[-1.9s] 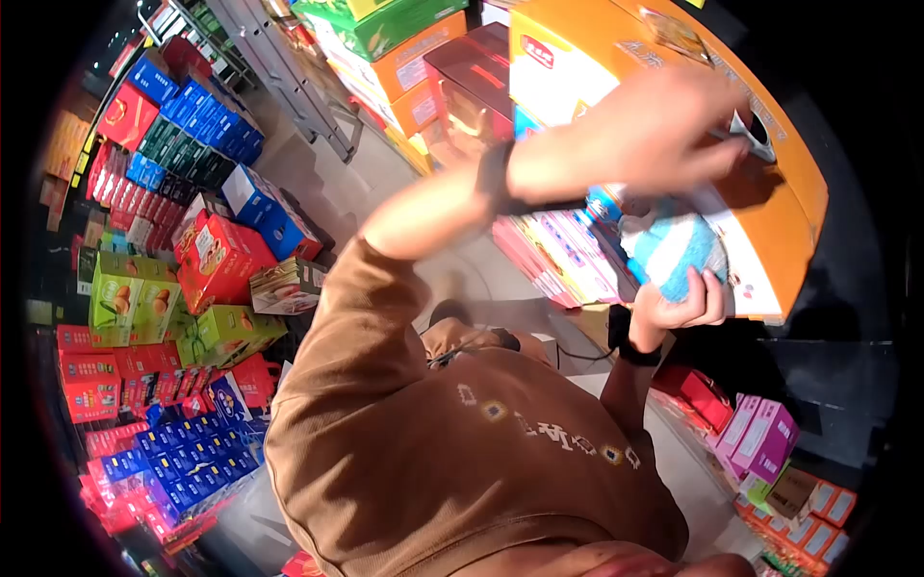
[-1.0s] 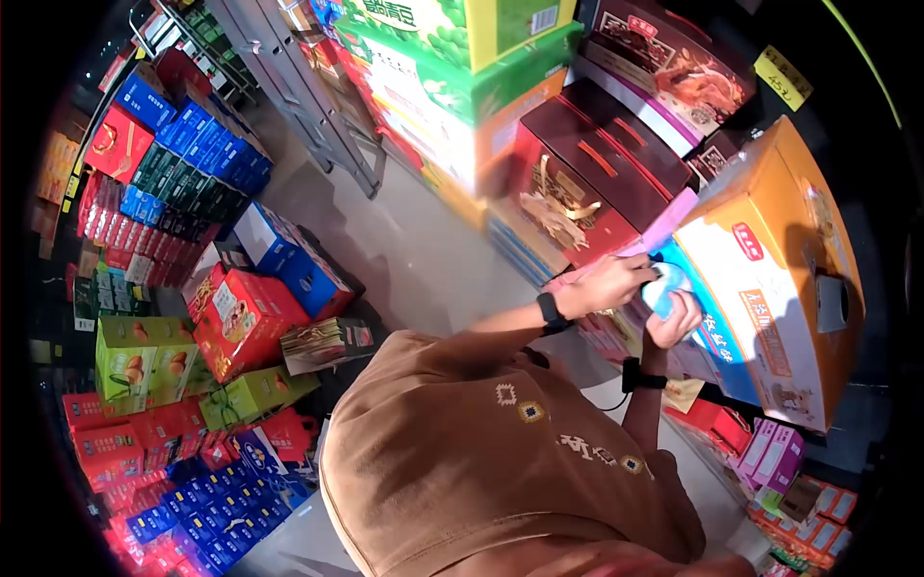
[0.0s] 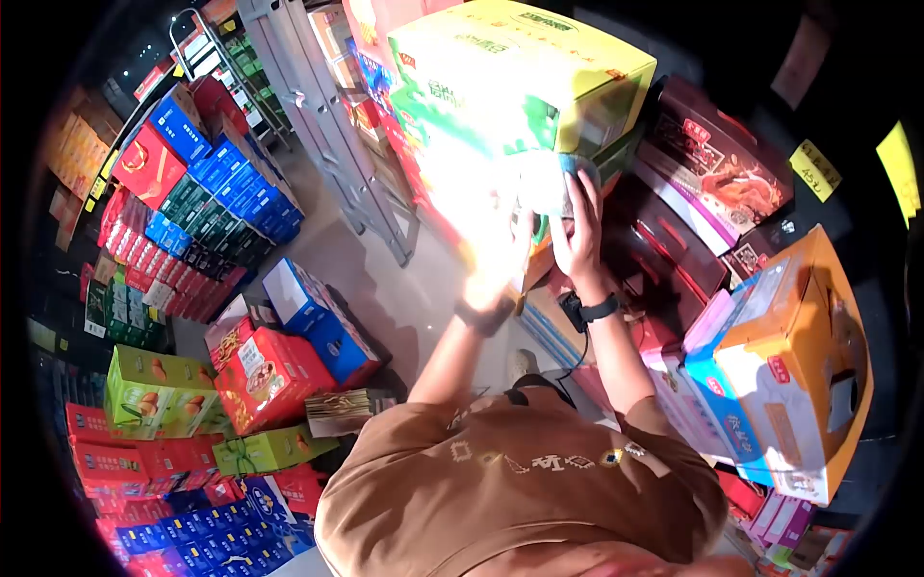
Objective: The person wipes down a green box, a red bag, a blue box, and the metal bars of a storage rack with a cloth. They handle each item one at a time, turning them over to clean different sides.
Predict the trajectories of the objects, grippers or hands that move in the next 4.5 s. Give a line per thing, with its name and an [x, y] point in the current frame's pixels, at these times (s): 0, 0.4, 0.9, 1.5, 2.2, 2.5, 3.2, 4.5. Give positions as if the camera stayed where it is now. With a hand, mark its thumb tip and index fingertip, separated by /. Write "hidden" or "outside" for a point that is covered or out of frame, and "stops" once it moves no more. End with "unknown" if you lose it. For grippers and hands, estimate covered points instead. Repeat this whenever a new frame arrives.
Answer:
blue and white striped cloth: [549, 183] [562, 116] [559, 164] [575, 168] [624, 120] [613, 144] [558, 186] [469, 69]
left hand: [523, 210]/[518, 182] [560, 149]/[527, 99] [553, 194]/[537, 160] [567, 200]/[577, 176] [630, 151]/[633, 135] [622, 174]/[620, 159] [536, 212]/[542, 194] [444, 86]/[445, 71]
right hand: [559, 213]/[569, 177] [587, 138]/[585, 109] [589, 163]/[591, 152] [592, 168]/[599, 152] [629, 114]/[648, 98] [625, 138]/[638, 122] [577, 192]/[586, 170] [482, 96]/[479, 76]

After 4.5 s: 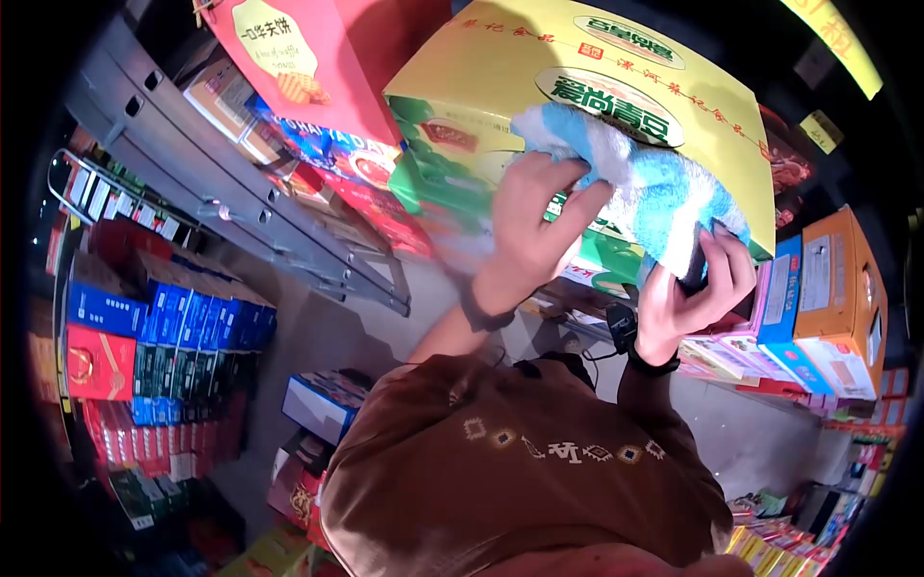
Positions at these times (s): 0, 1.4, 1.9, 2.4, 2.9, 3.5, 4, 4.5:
blue and white striped cloth: [642, 185] [521, 201] [500, 196] [589, 250] [510, 242] [633, 303] [667, 306] [682, 279]
left hand: [575, 200]/[601, 189] [466, 189]/[472, 183] [436, 187]/[445, 178] [559, 258]/[567, 245] [471, 250]/[471, 245] [594, 302]/[605, 296] [652, 326]/[665, 318] [689, 318]/[702, 302]
right hand: [675, 237]/[698, 225] [561, 245]/[551, 209] [526, 238]/[515, 205] [614, 297]/[622, 266] [538, 276]/[529, 255] [648, 322]/[648, 316] [672, 298]/[695, 287] [675, 262]/[688, 242]

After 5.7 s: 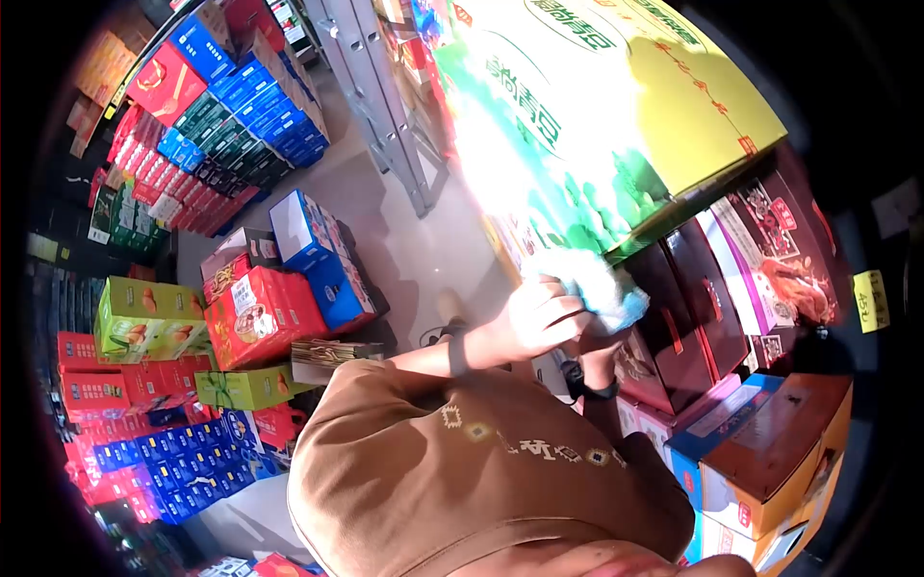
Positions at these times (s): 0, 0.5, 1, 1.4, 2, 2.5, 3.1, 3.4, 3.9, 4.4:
blue and white striped cloth: [595, 288] [556, 274] [511, 206] [482, 121] [466, 113] [489, 189] [505, 215] [518, 234] [529, 249] [508, 214]
left hand: [573, 328]/[584, 314] [549, 281]/[552, 255] [499, 209]/[508, 189] [461, 124]/[465, 100] [444, 113]/[448, 85] [465, 184]/[473, 175] [485, 199]/[488, 197] [493, 210]/[500, 206] [502, 235]/[510, 228] [486, 213]/[494, 195]
right hand: [583, 306]/[599, 287] [565, 297]/[563, 291] [507, 229]/[506, 209] [494, 156]/[489, 122] [475, 139]/[467, 115] [492, 224]/[493, 205] [511, 251]/[510, 235] [513, 261]/[512, 245] [533, 280]/[529, 263] [516, 250]/[510, 228]

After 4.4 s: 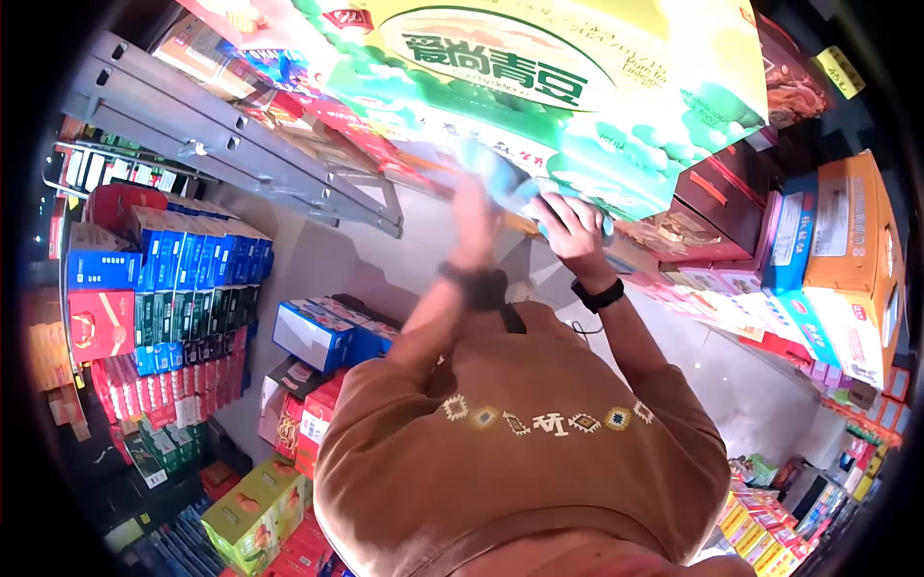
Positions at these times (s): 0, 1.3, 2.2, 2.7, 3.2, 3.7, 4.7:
blue and white striped cloth: [520, 189] [405, 139] [348, 99] [362, 104] [228, 18] [254, 24] [215, 12]
left hand: [493, 202]/[491, 181] [400, 155]/[378, 133] [337, 113]/[336, 89] [349, 124]/[350, 100] [229, 30]/[204, 27] [260, 32]/[231, 42] [214, 19]/[180, 34]
right hand: [553, 218]/[536, 202] [431, 171]/[413, 157] [364, 125]/[341, 118] [383, 134]/[359, 125] [253, 23]/[235, 12] [261, 37]/[245, 13] [241, 13]/outside

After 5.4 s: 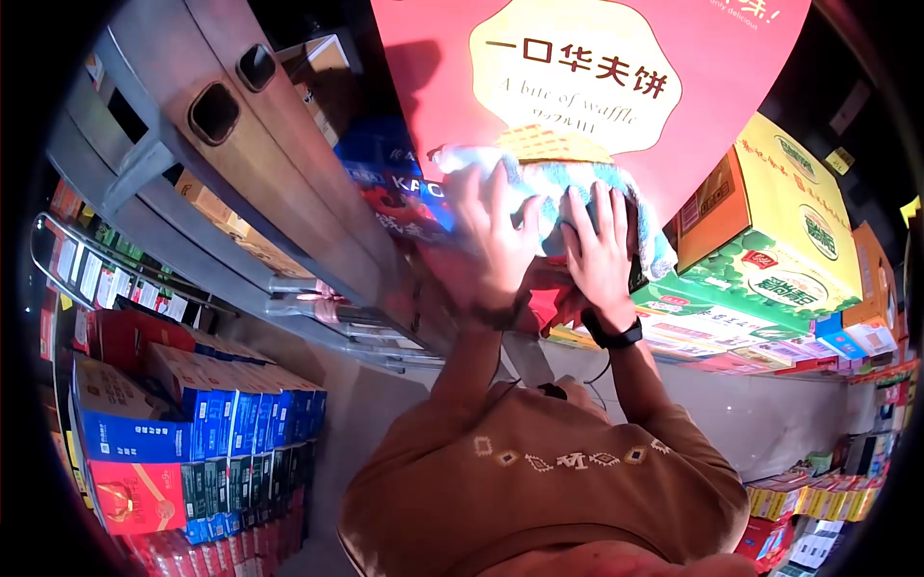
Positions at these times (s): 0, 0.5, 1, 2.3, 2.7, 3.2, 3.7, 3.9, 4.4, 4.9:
blue and white striped cloth: [556, 192] [581, 152] [561, 243] [558, 251] [545, 273] [331, 281] [384, 305] [343, 283] [367, 293] [369, 302]
left hand: [536, 198]/[502, 165] [556, 144]/[523, 113] [532, 249]/[513, 233] [539, 254]/[522, 241] [534, 312]/[527, 296] [312, 294]/[266, 281] [370, 331]/[344, 313] [336, 308]/[304, 286] [348, 326]/[321, 301] [352, 332]/[330, 315]
right hand: [572, 227]/[572, 190] [597, 177]/[604, 134] [567, 270]/[550, 243] [566, 280]/[557, 249] [552, 297]/[545, 266] [364, 297]/[334, 248] [402, 329]/[395, 302] [367, 312]/[358, 276] [390, 315]/[383, 284] [391, 316]/[377, 302]

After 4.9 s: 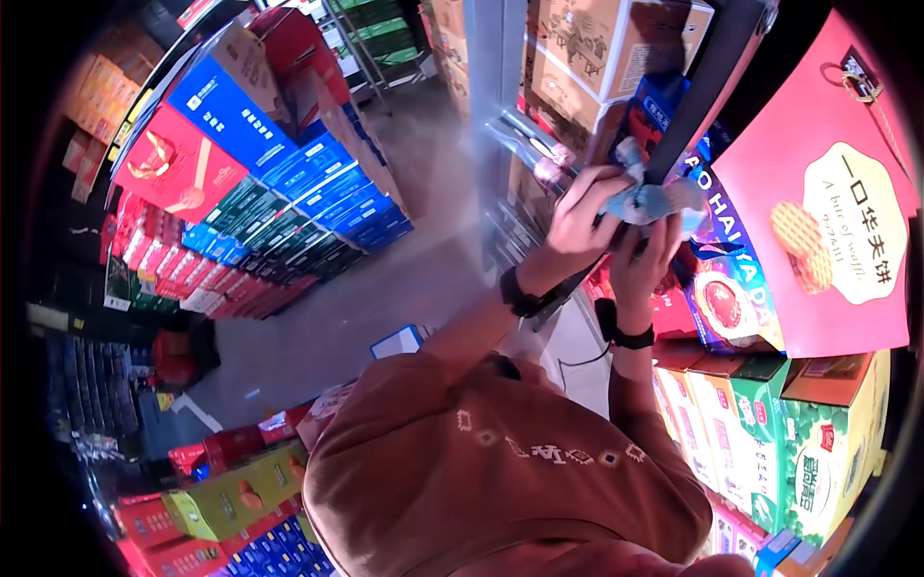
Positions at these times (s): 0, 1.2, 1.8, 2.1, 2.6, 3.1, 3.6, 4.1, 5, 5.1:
blue and white striped cloth: [650, 202] [625, 216] [523, 153] [520, 152] [489, 113] [479, 5] [496, 78] outside [483, 6] outside
left hand: [615, 208]/[624, 180] [588, 204]/[598, 181] [485, 159]/[484, 136] [486, 156]/[485, 131] [450, 119]/[448, 97] [468, 1]/outside [465, 80]/[469, 64] outside [465, 15]/outside [463, 3]/outside
right hand: [637, 227]/[656, 208] [618, 233]/[635, 219] [513, 167]/[514, 142] [510, 165]/[512, 143] [487, 137]/[498, 122] [471, 9]/outside [477, 94]/[506, 70] outside [481, 17]/outside [486, 5]/outside

